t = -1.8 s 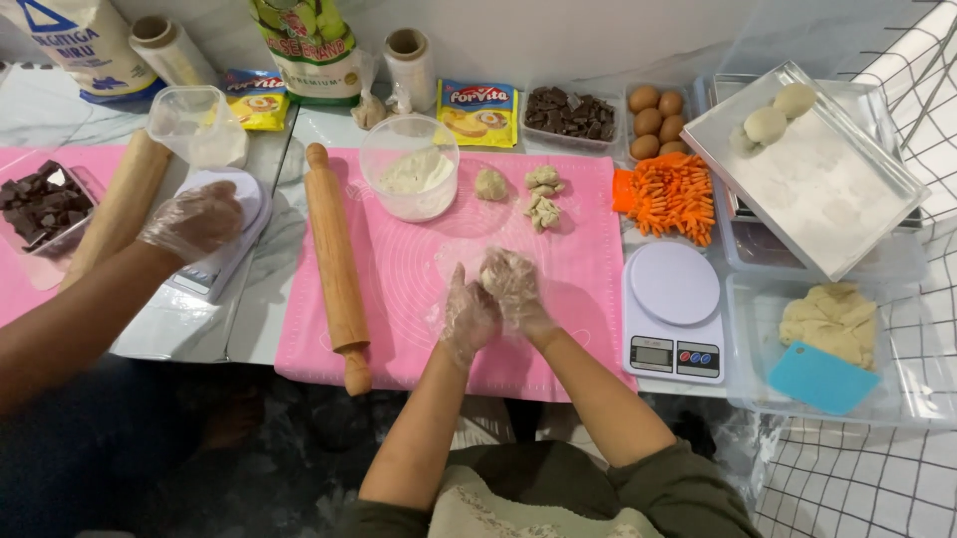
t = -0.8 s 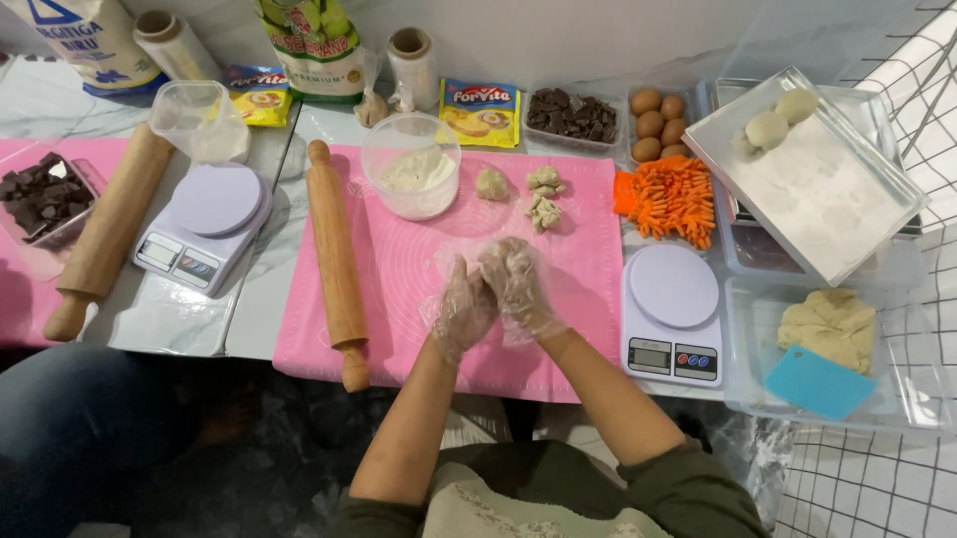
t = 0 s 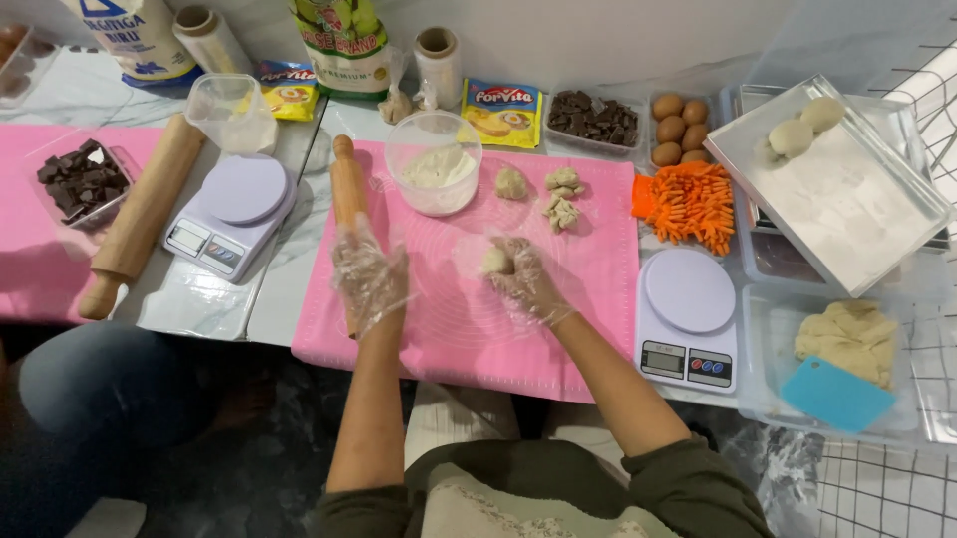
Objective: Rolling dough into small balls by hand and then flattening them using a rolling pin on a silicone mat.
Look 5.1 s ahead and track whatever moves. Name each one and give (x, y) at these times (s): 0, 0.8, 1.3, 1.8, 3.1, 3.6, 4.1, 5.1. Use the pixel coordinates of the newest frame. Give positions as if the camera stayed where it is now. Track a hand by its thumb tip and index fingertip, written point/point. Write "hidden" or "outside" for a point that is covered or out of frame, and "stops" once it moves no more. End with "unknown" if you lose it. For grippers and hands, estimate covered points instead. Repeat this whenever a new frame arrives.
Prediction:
wooden rolling pin: (354, 239) (364, 218) (480, 262) (482, 261) (486, 264) (487, 289) (488, 262) (485, 264)
left hand: (404, 239)/(363, 220) (408, 275)/(358, 261) (461, 291)/(454, 265) (476, 279)/(463, 226) (428, 251)/(407, 237) (429, 283)/(401, 252) (429, 239)/(404, 216) (425, 258)/(398, 231)
right hand: (480, 285)/(489, 241) (473, 294)/(475, 269) (552, 229)/(558, 209) (552, 252)/(562, 242) (547, 249)/(562, 262) (566, 289)/(574, 276) (554, 247)/(566, 251) (539, 268)/(539, 232)

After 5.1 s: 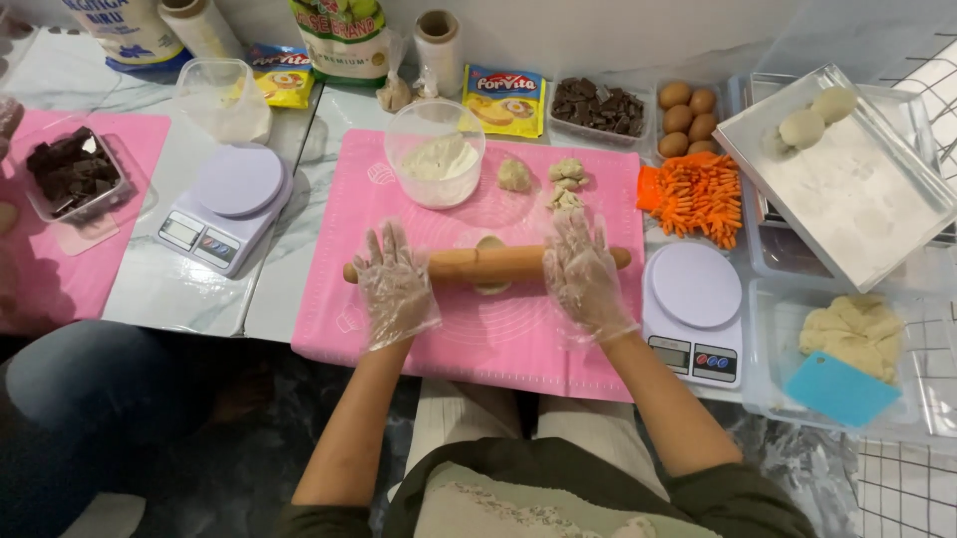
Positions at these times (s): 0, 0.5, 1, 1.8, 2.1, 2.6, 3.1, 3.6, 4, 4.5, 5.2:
wooden rolling pin: (487, 265) (490, 282) (488, 236) (493, 275) (496, 286) (495, 259) (494, 241) (498, 275) (501, 293) (497, 254) (498, 244)
left hand: (425, 258)/(398, 229) (431, 292)/(407, 263) (436, 214)/(408, 196) (424, 285)/(410, 256) (432, 304)/(417, 274) (441, 253)/(421, 244) (439, 232)/(425, 215) (435, 291)/(422, 264) (437, 317)/(424, 284) (449, 254)/(428, 231) (506, 316)/(505, 285)
right hand: (542, 267)/(542, 231) (540, 294)/(555, 258) (538, 208)/(545, 184) (546, 278)/(554, 249) (542, 301)/(556, 270) (540, 247)/(560, 245) (540, 207)/(552, 187) (547, 274)/(550, 243) (550, 309)/(558, 275) (536, 251)/(556, 224) (522, 263)/(539, 228)

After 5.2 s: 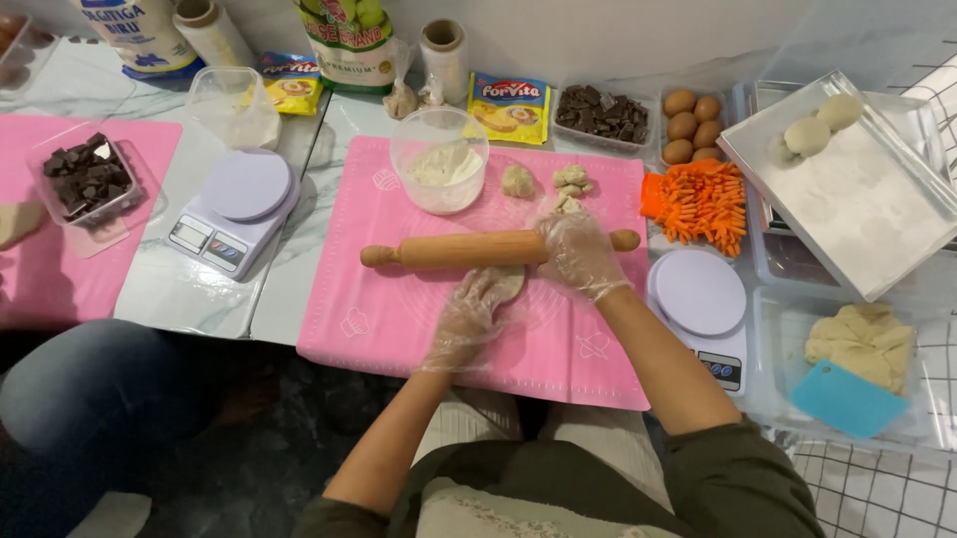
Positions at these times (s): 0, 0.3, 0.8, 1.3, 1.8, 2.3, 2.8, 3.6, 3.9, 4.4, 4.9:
wooden rolling pin: (499, 248) (510, 223) (521, 199) (486, 282) (484, 283) (482, 291) (485, 309) (488, 259) (488, 271) (488, 255) (487, 289)
small piece of dough: (501, 281) (492, 263) (502, 271) (484, 288) stops
left hand: (508, 321)/(506, 289) (487, 282)/(493, 272) (486, 258)/(480, 241) (424, 275)/(414, 275) (411, 255)/(400, 258) (421, 271)/(402, 263) (437, 301)/(411, 280) (421, 219)/(408, 223) (420, 234)/(407, 239) (420, 222)/(409, 230) (427, 275)/(403, 249)
right hand: (524, 267)/(541, 233) (549, 262)/(565, 222) (560, 262)/(576, 220) (523, 308)/(533, 268) (504, 309)/(531, 279) (498, 307)/(525, 285) (499, 335)/(530, 293) (514, 248)/(534, 243) (507, 256)/(521, 250) (515, 230)/(516, 203) (517, 285)/(525, 257)

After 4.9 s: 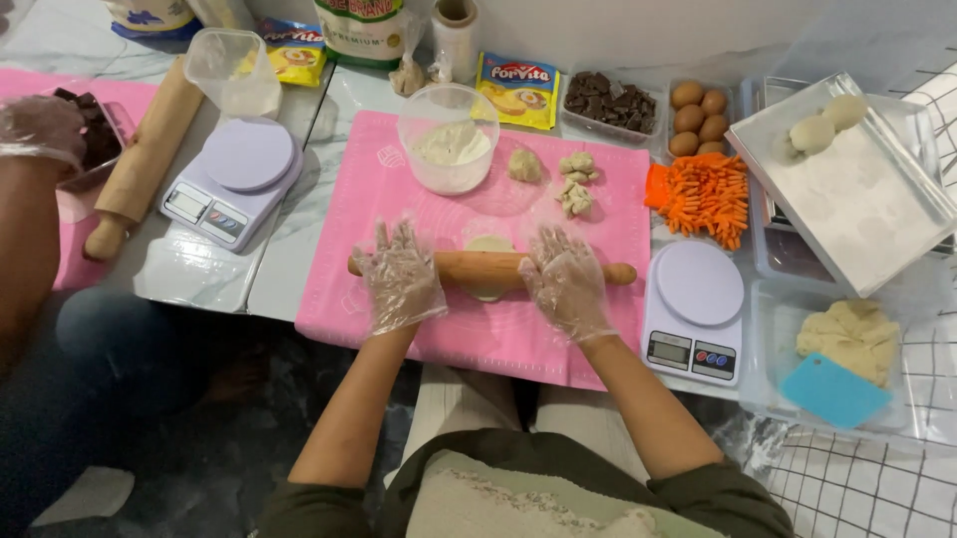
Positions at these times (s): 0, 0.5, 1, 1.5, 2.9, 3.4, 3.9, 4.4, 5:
wooden rolling pin: (492, 269) (493, 291) (499, 250) (496, 239) (501, 239) (498, 257) (493, 255) (491, 241) (488, 280)
left hand: (432, 252)/(409, 225) (427, 291)/(411, 260) (445, 212)/(422, 191) (434, 194)/(402, 170) (443, 194)/(408, 169) (445, 248)/(436, 227) (444, 241)/(430, 242) (462, 223)/(442, 218) (437, 283)/(423, 255)
right hand: (523, 266)/(532, 239) (519, 312)/(536, 274) (526, 234)/(532, 205) (526, 218)/(533, 186) (533, 213)/(537, 179) (514, 284)/(531, 255) (509, 269)/(530, 253) (519, 266)/(497, 225) (508, 297)/(523, 253)

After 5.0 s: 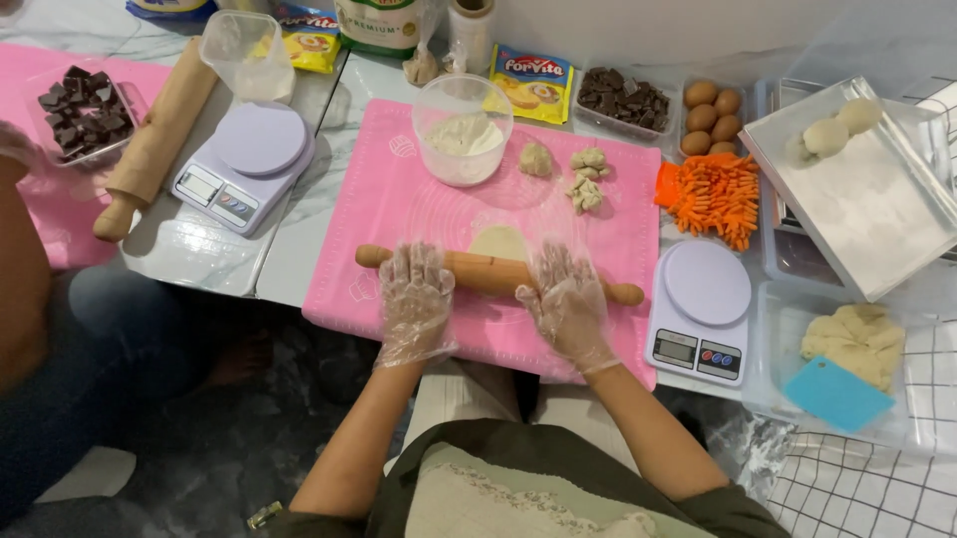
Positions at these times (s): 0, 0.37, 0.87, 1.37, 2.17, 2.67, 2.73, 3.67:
wooden rolling pin: (498, 275) (499, 276) (508, 228) (503, 250) (495, 292) (503, 276) (504, 270) (515, 240)
left hand: (447, 276)/(433, 248) (454, 275)/(437, 246) (440, 167)/(420, 174) (468, 235)/(452, 215) (443, 299)/(435, 263) (462, 272)/(448, 238) (468, 261)/(450, 231) (481, 220)/(474, 184)
right hand: (517, 293)/(534, 249) (510, 297)/(537, 252) (541, 206)/(553, 169) (524, 249)/(543, 220) (516, 318)/(534, 282) (507, 298)/(543, 265) (509, 290)/(546, 258) (546, 230)/(558, 216)

